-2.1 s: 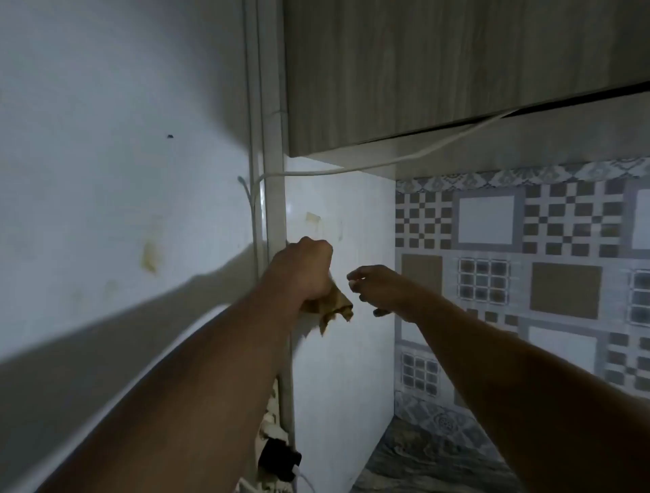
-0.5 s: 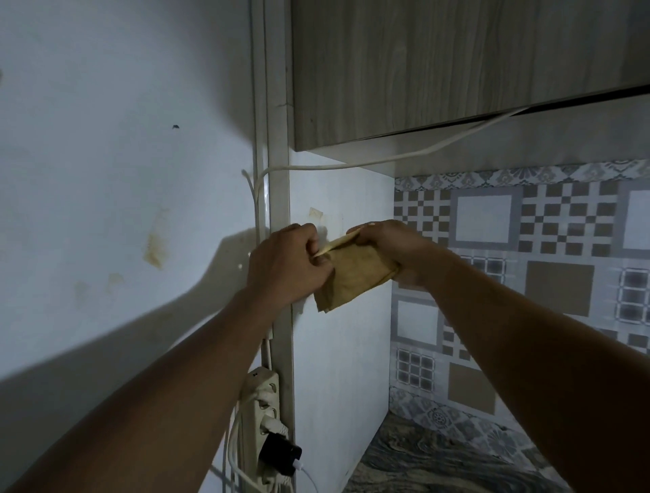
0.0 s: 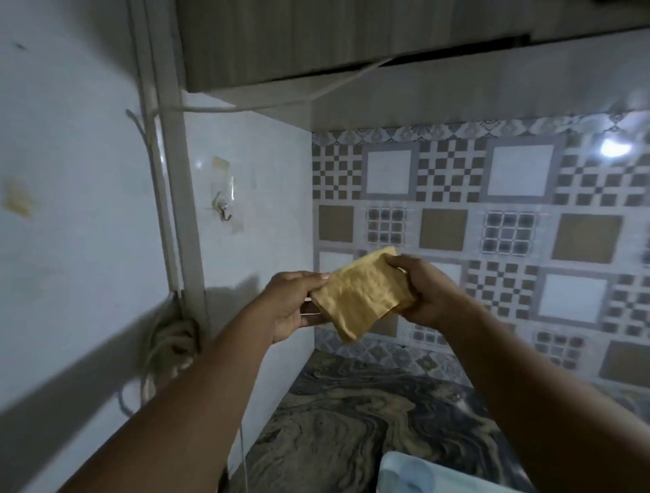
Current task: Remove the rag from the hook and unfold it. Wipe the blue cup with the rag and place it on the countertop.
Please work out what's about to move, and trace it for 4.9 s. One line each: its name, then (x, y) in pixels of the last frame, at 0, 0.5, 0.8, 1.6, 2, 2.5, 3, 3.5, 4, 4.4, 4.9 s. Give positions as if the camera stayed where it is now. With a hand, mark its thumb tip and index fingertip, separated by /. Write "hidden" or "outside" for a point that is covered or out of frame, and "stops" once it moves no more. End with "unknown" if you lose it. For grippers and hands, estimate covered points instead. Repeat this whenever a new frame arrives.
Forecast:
yellow rag: (364, 293) outside (606, 468) (501, 420) (489, 417) (495, 408) (497, 414) (515, 461) (476, 420) (487, 449) (486, 461)
translucent blue cup: hidden hidden hidden (417, 485) (417, 485) (417, 485) (417, 485) (407, 490) (454, 441) (463, 436) (472, 434)
left hand: (330, 280)/(333, 286) (517, 487)/(509, 473) (580, 448)/(576, 433) (488, 376)/(490, 381) (477, 396)/(470, 394) (485, 389)/(481, 387) (492, 393)/(484, 394) outside (450, 426)/(456, 437) (467, 409)/(478, 412) (481, 410)/(485, 416)
right hand: (380, 261)/(375, 270) outside (628, 481)/(609, 453) (505, 401)/(495, 401) (498, 410)/(488, 410) (509, 389)/(489, 384) (500, 403)/(493, 398) (523, 458)/(513, 449) (471, 424)/(470, 409) (491, 413)/(459, 415) (491, 420)/(465, 416)

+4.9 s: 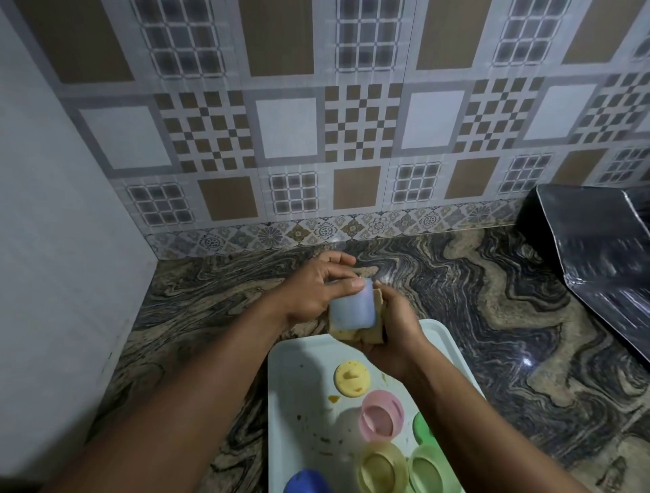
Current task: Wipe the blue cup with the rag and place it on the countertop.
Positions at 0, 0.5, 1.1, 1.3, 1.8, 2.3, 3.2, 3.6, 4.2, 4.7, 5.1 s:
yellow rag: (370, 327) (375, 329) (383, 319) (396, 280) (374, 264) (369, 266) (369, 268) (364, 270) (368, 299) (373, 307) (382, 320)
translucent blue cup: (352, 304) (359, 299) (368, 291) (378, 290) (368, 285) (367, 292) (362, 295) (358, 298) (320, 293) (314, 309) (307, 312)
left hand: (360, 282)/(365, 285) (363, 281)/(370, 281) (358, 279)/(367, 270) (381, 302)/(370, 297) (383, 307)/(365, 261) (373, 311)/(363, 267) (375, 318)/(356, 267) (366, 304)/(349, 273) (328, 307)/(321, 272) (316, 322)/(312, 284) (306, 325)/(296, 283)
right hand: (370, 284)/(344, 290) (369, 286)/(344, 294) (388, 288)/(359, 294) (397, 274)/(379, 282) (393, 268)/(378, 277) (389, 271)/(374, 280) (385, 272)/(370, 281) (380, 274)/(366, 285) (382, 278)/(366, 284) (379, 284)/(367, 291) (390, 281)/(367, 299)

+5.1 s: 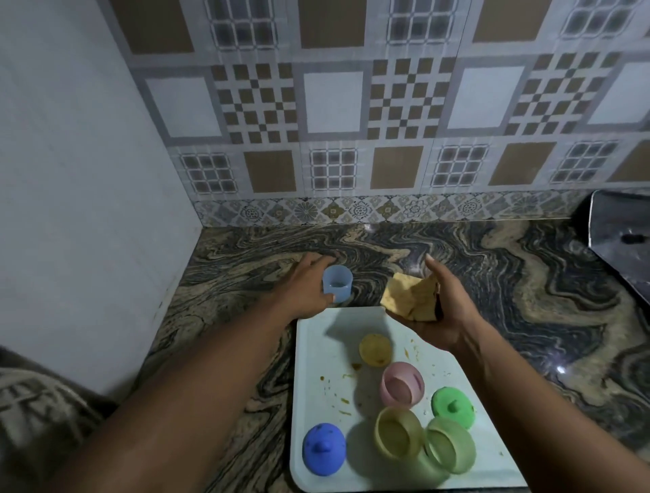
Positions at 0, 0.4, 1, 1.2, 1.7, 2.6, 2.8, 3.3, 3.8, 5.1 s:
yellow rag: (410, 297) (402, 329) (400, 366) (391, 352) (368, 310) (372, 286) (380, 287) (386, 292) (387, 285) (378, 268)
dark blue lid: (324, 448) (324, 448) (329, 446) (331, 388) (338, 275) (349, 282) (354, 283) (361, 288) (363, 279) (363, 252)
left hand: (335, 295)/(329, 256) (329, 406)/(326, 391) (327, 444)/(319, 438) (329, 385)/(323, 383) (332, 271)/(326, 270) (349, 258)/(346, 263) (353, 258)/(347, 266) (370, 263)/(363, 282) (376, 231)/(357, 260) (337, 228)/(347, 252)
right hand: (422, 259)/(397, 276) (408, 324)/(399, 317) (408, 361)/(394, 358) (399, 343)/(383, 349) (380, 315)/(352, 295) (354, 256)/(360, 254) (362, 258)/(367, 255) (370, 265)/(376, 263) (374, 254)/(381, 258) (375, 252)/(381, 259)

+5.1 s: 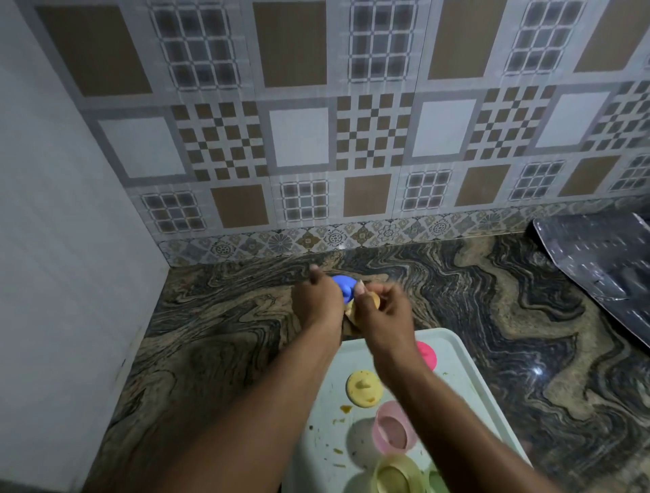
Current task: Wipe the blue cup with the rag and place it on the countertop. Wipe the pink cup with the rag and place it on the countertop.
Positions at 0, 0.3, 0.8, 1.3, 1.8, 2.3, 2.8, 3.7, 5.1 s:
yellow rag: (361, 305) (359, 314) (357, 314) (374, 320) (374, 322) (378, 323) (377, 330) (444, 378) (393, 362)
dark blue lid: (343, 289) (343, 299) (339, 296) (323, 311) (320, 308) (328, 308) (328, 309) (320, 306) (320, 306)
translucent pink cup: (393, 429) (393, 429) (393, 429) (393, 429) (393, 429) (393, 429) (393, 429) (393, 429) (390, 333)
left hand: (315, 265)/(326, 288) (326, 261)/(333, 282) (344, 294)/(343, 281) (320, 310)/(319, 306) (316, 307)/(313, 304) (328, 306)/(324, 302) (329, 309)/(322, 294) (377, 400)/(377, 402) (398, 302)/(399, 313)
right hand: (356, 288)/(362, 295) (356, 288)/(362, 295) (354, 284)/(359, 292) (376, 284)/(364, 299) (370, 300)/(360, 306) (374, 302)/(362, 306) (375, 322)/(368, 319) (448, 367)/(436, 365) (400, 318)/(375, 321)

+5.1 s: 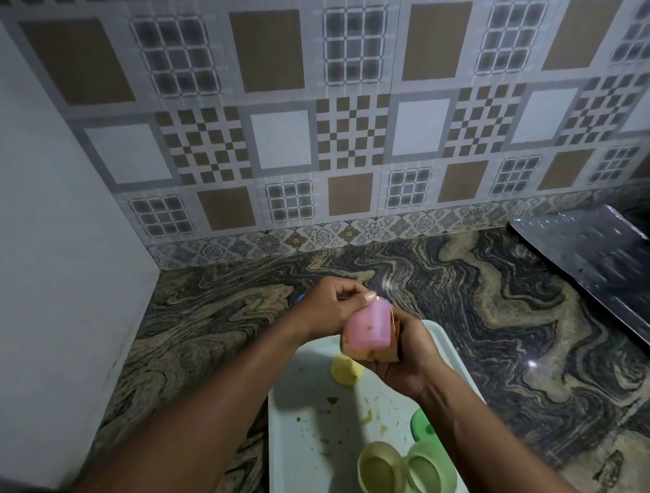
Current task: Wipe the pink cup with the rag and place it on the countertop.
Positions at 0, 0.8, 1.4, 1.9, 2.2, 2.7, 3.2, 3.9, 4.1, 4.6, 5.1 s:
yellow rag: (374, 352) (376, 342) (377, 332) (395, 325) (392, 308) (388, 280) hidden hidden hidden hidden (442, 314)
translucent pink cup: (370, 323) (366, 307) (367, 304) (375, 296) (366, 298) (374, 303) (376, 301) (376, 302) (379, 303) (387, 311) (384, 293)
left hand: (375, 293)/(377, 304) (364, 287)/(376, 287) (368, 289)/(374, 292) (382, 302)/(376, 296) (377, 314)/(372, 269) (385, 322)/(378, 274) (394, 325)/(375, 280) (389, 317)/(373, 282) (389, 327)/(376, 277) (396, 327)/(383, 298) (378, 314)/(380, 278)
right hand: (379, 309)/(358, 314) (373, 299)/(349, 307) (394, 271)/(372, 288) (397, 286)/(373, 290) (393, 283)/(377, 291) (398, 287)/(381, 288) (398, 278)/(382, 282) (401, 273)/(382, 281) (405, 272)/(386, 281) (410, 285)/(392, 294) (458, 284)/(444, 300)

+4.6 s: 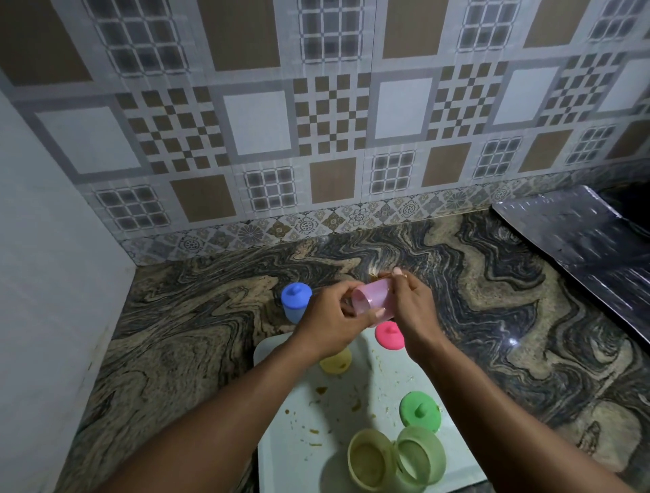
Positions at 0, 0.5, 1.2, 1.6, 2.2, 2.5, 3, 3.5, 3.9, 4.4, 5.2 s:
yellow rag: hidden (429, 298) (440, 302) (433, 327) (411, 324) (416, 329) (407, 309) (416, 310) (423, 317) (414, 301) (413, 308)
translucent pink cup: (373, 299) (371, 278) (407, 263) stops
bright pink lid: (390, 334) (390, 334) (390, 334) (393, 336) (396, 323) (376, 304) (393, 296) (391, 303) (397, 312) (392, 298) (395, 314)
left hand: (383, 314)/(369, 286) (365, 302)/(366, 265) (402, 294)/(396, 261) (396, 329)/(393, 317) (399, 308)/(395, 307) (374, 297)/(367, 299) (392, 289)/(381, 298) (393, 284)/(396, 291) (401, 294)/(403, 302) (392, 252)/(389, 278) (396, 263)/(403, 286)
right hand: (396, 271)/(378, 281) (444, 268)/(430, 285) (440, 295)/(432, 292) (434, 322)/(421, 319) (423, 342)/(405, 315) (423, 333)/(404, 321) (412, 297)/(400, 292) (410, 291)/(405, 290) (414, 297)/(410, 296) (406, 277)/(403, 280) (404, 283)/(404, 289)

